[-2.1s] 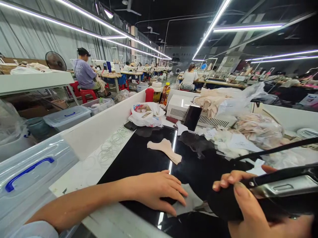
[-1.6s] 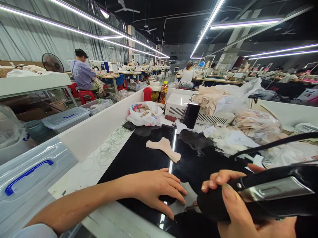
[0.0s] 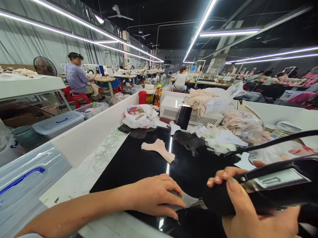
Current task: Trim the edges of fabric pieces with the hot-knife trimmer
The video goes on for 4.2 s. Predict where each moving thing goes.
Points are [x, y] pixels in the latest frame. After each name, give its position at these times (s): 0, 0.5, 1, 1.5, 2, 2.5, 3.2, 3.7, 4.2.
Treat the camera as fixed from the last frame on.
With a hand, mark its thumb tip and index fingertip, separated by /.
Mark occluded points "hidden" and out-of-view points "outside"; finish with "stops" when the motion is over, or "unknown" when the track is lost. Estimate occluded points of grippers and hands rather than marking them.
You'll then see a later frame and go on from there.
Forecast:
black hot-knife trimmer: [261, 188] [264, 186] [276, 187] [293, 194] [295, 193] [301, 170] outside outside hidden
sheer grey shaped fabric piece: [187, 200] [186, 199] [188, 200] [190, 201] [179, 200] [179, 200] [167, 191] [162, 173] [159, 151]
left hand: [183, 225]/[186, 209] [181, 224]/[187, 211] [179, 223]/[186, 211] [180, 222]/[186, 212] [174, 197]/[184, 192] [171, 189]/[171, 191] [174, 180]/[169, 179] [165, 163]/[165, 157] [155, 156]/[156, 149]
right hand: [223, 172]/[255, 164] [222, 173]/[252, 166] [230, 174]/[260, 167] [239, 177]/[276, 172] [245, 174]/[272, 169] [253, 172]/[269, 160] [177, 182]/[174, 167] [171, 170]/[171, 174] [164, 161]/[163, 161]

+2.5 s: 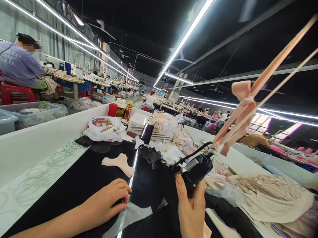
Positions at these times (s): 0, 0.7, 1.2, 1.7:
black hot-knife trimmer: [196, 172] [213, 189] [213, 189] hidden
sheer grey shaped fabric piece: [130, 214] [121, 209] [120, 190] [120, 167]
left hand: [126, 206]/[126, 208] [129, 194]/[126, 195] [124, 178]/[125, 173] [115, 172]/[118, 164]
right hand: [179, 176]/[188, 168] [132, 195]/[132, 181] [128, 184]/[128, 189] [124, 177]/[123, 177]

